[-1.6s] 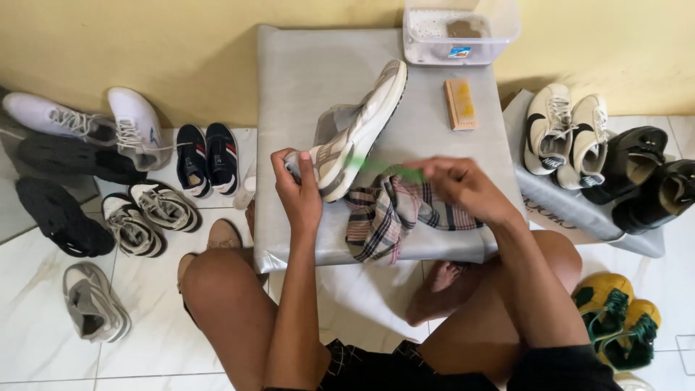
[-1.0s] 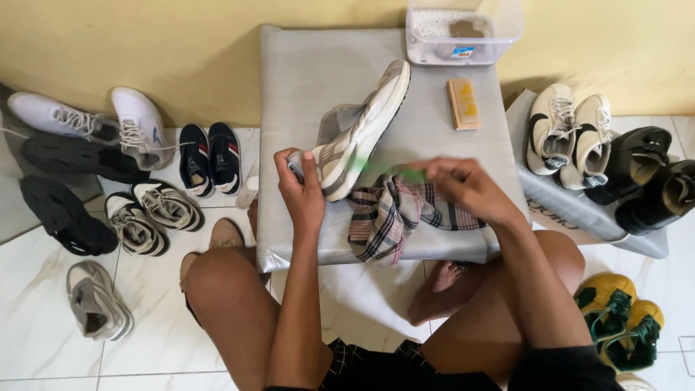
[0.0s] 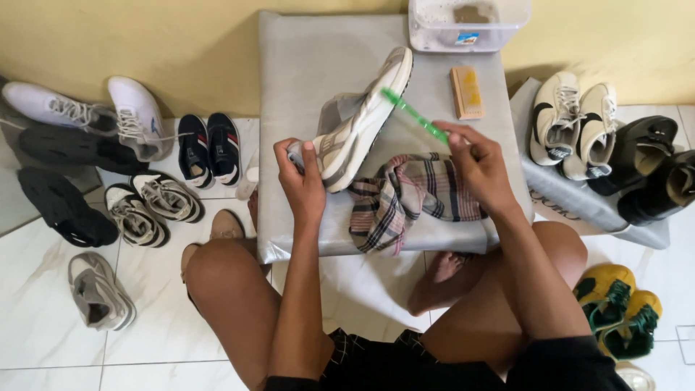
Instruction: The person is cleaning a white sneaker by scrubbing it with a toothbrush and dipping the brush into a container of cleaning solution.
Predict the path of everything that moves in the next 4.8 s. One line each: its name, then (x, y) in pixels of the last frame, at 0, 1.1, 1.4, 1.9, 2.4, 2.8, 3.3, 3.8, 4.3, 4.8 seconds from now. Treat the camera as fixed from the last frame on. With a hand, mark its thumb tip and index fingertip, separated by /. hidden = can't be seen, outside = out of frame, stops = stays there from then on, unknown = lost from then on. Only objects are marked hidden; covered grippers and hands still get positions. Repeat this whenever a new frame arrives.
green toothbrush: (426, 124) (412, 145) (409, 157) (404, 163) (423, 121) (406, 148) (429, 106) (415, 125) (397, 158) (401, 151)
right hand: (454, 137)/(436, 130) (447, 152)/(435, 164) (441, 166)/(426, 167) (434, 170)/(420, 168) (450, 137)/(433, 126) (436, 151)/(420, 155) (457, 121)/(441, 112) (443, 136)/(427, 129) (429, 159)/(412, 156) (429, 155)/(414, 154)

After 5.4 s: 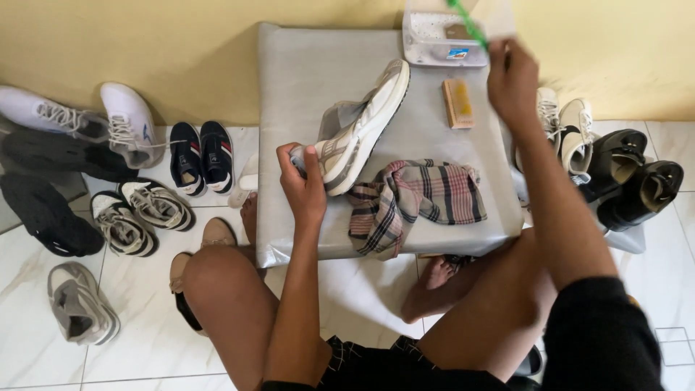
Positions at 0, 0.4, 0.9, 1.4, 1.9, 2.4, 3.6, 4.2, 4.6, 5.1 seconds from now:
green toothbrush: (474, 28) (467, 32) (496, 4) (470, 47) (470, 47) (461, 54) (425, 114) (422, 122) (436, 100) (417, 138)
right hand: (494, 43)/(486, 52) (473, 35)/(473, 33) (501, 5)/(502, 10) (488, 75)/(479, 53) (486, 72)/(477, 53) (449, 97)/(439, 85) (448, 119)/(440, 121) (444, 126)/(435, 123) (458, 109)/(449, 108) (443, 138)/(436, 144)

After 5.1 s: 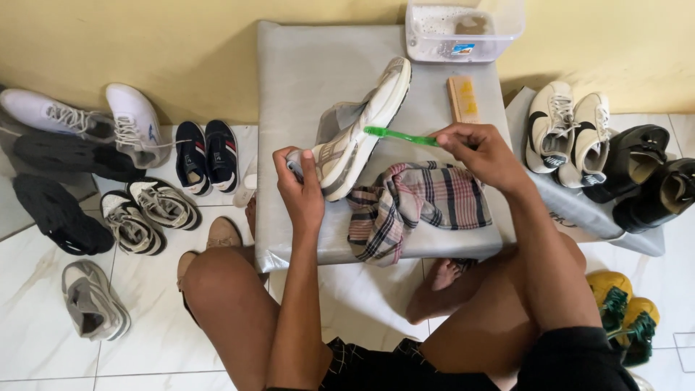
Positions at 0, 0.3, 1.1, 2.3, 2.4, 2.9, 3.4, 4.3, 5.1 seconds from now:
green toothbrush: (415, 139) (416, 131) (434, 105) (434, 96) (424, 126) (423, 113) (421, 129) (414, 133) (396, 161)
right hand: (441, 139)/(434, 145) (447, 134)/(440, 136) (458, 112)/(450, 113) (459, 107)/(451, 108) (449, 133)/(441, 139) (443, 121)/(438, 120) (446, 139)/(437, 136) (441, 142)/(431, 151) (422, 167)/(412, 171)

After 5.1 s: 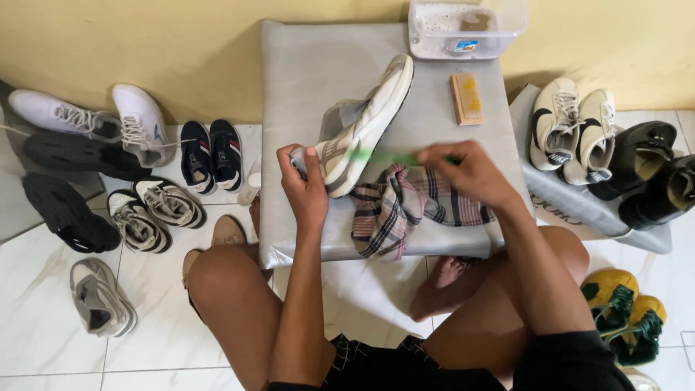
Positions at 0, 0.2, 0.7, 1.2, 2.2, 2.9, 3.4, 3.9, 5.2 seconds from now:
green toothbrush: (400, 159) (396, 168) (431, 112) (416, 147) (432, 111) (423, 127) (439, 103) (412, 143) (406, 137)
right hand: (425, 165)/(416, 169) (428, 172)/(416, 176) (455, 125)/(447, 132) (443, 151)/(436, 157) (453, 123)/(446, 132) (448, 135)/(441, 142) (465, 116)/(454, 123) (439, 146)/(431, 158) (433, 142)/(425, 157)

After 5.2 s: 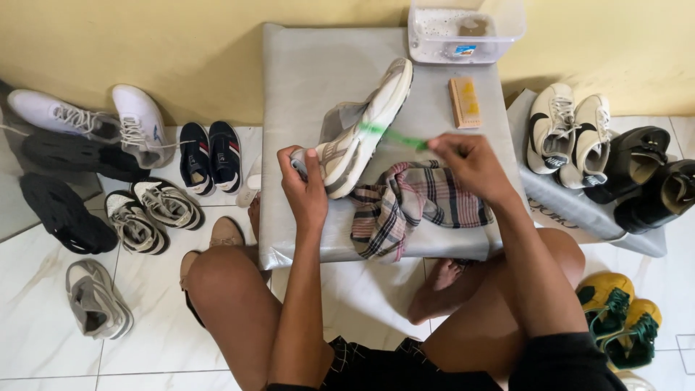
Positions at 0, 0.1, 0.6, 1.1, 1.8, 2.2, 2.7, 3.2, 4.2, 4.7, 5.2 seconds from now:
green toothbrush: (404, 139) (419, 115) (414, 135) (479, 41) (448, 35) (530, 6) (492, 26) (465, 44) (430, 101) (435, 112) (410, 153)
right hand: (430, 144)/(423, 158) (446, 129)/(434, 134) (440, 137)/(435, 157) (505, 60)/(497, 68) (456, 35)/(455, 30) outside (500, 41)/(500, 15) (481, 69)/(474, 49) (445, 114)/(440, 103) (450, 123)/(445, 113) (427, 165)/(416, 151)

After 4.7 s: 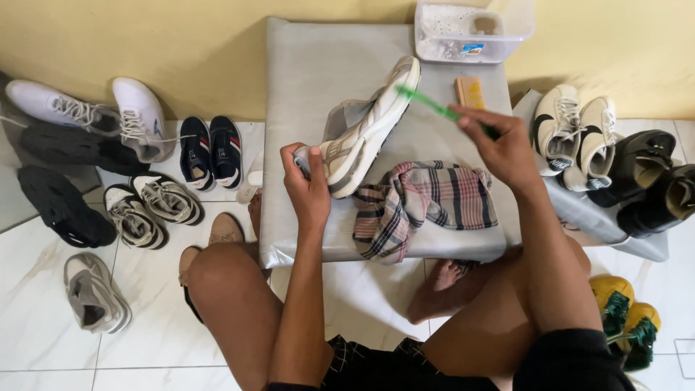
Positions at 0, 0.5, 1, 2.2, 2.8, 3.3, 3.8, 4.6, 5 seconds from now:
green toothbrush: (443, 111) (416, 152) (428, 136) (403, 179) (408, 172) (414, 160) (411, 159) (422, 149) (419, 142)
right hand: (458, 123)/(453, 112) (433, 164)/(422, 150) (444, 148)/(435, 137) (422, 183)/(413, 174) (422, 178)/(415, 168) (430, 168)/(423, 156) (430, 171)/(419, 161) (444, 158)/(435, 157) (440, 153)/(433, 152)

